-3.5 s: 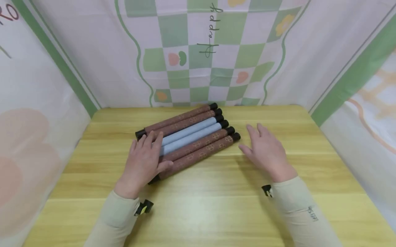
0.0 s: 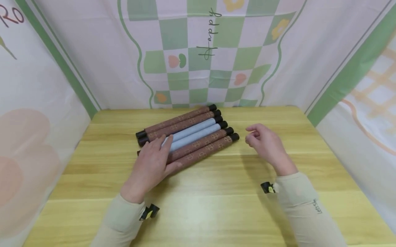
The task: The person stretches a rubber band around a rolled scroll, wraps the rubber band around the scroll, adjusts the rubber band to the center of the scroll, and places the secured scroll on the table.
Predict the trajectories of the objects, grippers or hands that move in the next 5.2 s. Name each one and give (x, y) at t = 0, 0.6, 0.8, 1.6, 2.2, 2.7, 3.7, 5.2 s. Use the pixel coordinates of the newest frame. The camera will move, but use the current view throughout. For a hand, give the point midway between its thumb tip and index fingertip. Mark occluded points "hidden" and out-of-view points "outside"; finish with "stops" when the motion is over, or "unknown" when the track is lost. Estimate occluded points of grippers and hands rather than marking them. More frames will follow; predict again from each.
tan rubber band: (251, 133) hidden hidden hidden hidden hidden (197, 146) (199, 148)
left hand: (185, 150) (203, 150) (208, 150) (210, 150) (203, 150) (204, 150) (204, 146) (204, 151)
right hand: (255, 132) (231, 137) (221, 140) (208, 145) (204, 149) (204, 151) (207, 147) (210, 150)

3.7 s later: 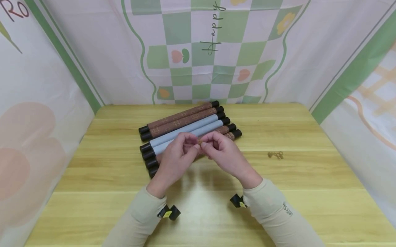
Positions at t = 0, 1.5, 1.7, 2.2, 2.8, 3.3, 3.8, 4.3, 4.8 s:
left hand: (207, 143) (206, 147) (205, 145) (210, 147) (211, 146) (207, 143) (209, 147) (198, 138) (202, 138)
right hand: (210, 144) (212, 146) (210, 149) (215, 147) (216, 144) (217, 145) (219, 142) (220, 141) (229, 136)

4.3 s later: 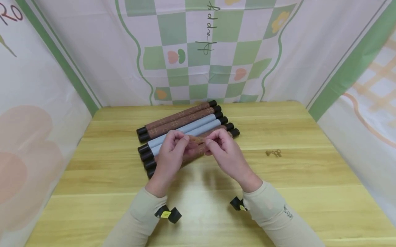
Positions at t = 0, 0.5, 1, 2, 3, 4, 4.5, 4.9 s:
tan rubber band: (198, 140) (202, 140) (201, 141) (198, 157) (226, 137) hidden hidden hidden
left hand: (195, 138) (199, 137) (195, 137) (206, 140) (215, 147) (209, 151) (208, 152) (206, 156)
right hand: (217, 140) (225, 135) (220, 137) (210, 156) (234, 129) stops

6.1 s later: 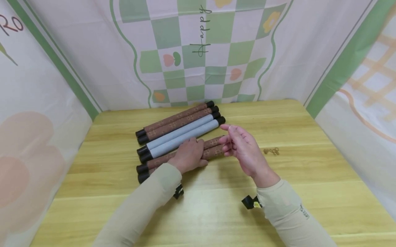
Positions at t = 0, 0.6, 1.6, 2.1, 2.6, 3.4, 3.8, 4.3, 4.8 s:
brown patterned double-roll scroll: (189, 156) (188, 155) (178, 157) (169, 159) (168, 161) (173, 163) stops
tan rubber band: hidden (232, 132) (236, 131) (237, 131) (225, 144) (218, 154) (217, 155) (216, 156) (213, 154)
left hand: (213, 154) (213, 150) (208, 150) (198, 152) (197, 155) (205, 159) (217, 155) (218, 157) (209, 158)
right hand: (233, 127) (236, 125) (241, 124) (240, 129) (229, 143) (221, 155) stops

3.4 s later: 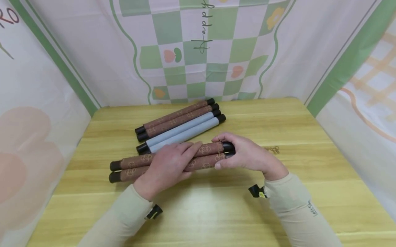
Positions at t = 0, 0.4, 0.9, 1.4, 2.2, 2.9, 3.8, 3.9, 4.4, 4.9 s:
brown patterned double-roll scroll: (173, 161) (174, 161) (173, 162) (173, 161) (171, 159) (170, 159) (170, 158) (170, 158) (163, 150) (163, 145)
tan rubber band: (219, 152) (218, 154) (217, 154) (214, 152) (206, 147) (205, 143) stops
left hand: (206, 157) (218, 154) (219, 156) (210, 157) (202, 145) (206, 146) (205, 145) (205, 145) (196, 134) (192, 133)
right hand: (222, 154) (220, 155) (220, 156) (223, 155) (216, 159) (214, 164) (216, 166) (217, 170) (226, 178) (234, 160)

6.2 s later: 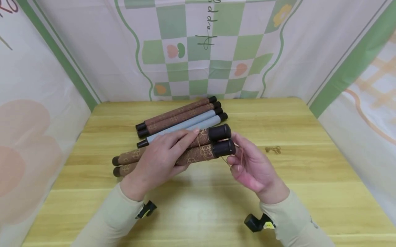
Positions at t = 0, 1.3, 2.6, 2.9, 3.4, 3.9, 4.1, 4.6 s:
brown patterned double-roll scroll: (173, 153) (162, 155) (164, 161) (162, 161) (160, 162) (161, 164) (162, 165) (165, 168)
tan rubber band: (220, 154) (216, 151) (211, 151) (208, 151) (204, 150) (205, 152) (207, 156) (212, 161)
left hand: (201, 145) (211, 150) (210, 149) (207, 150) (204, 148) (205, 152) (203, 152) (206, 159)
right hand: (240, 137) (219, 143) (227, 147) (230, 150) (229, 151) (222, 153) (220, 154) (223, 160)

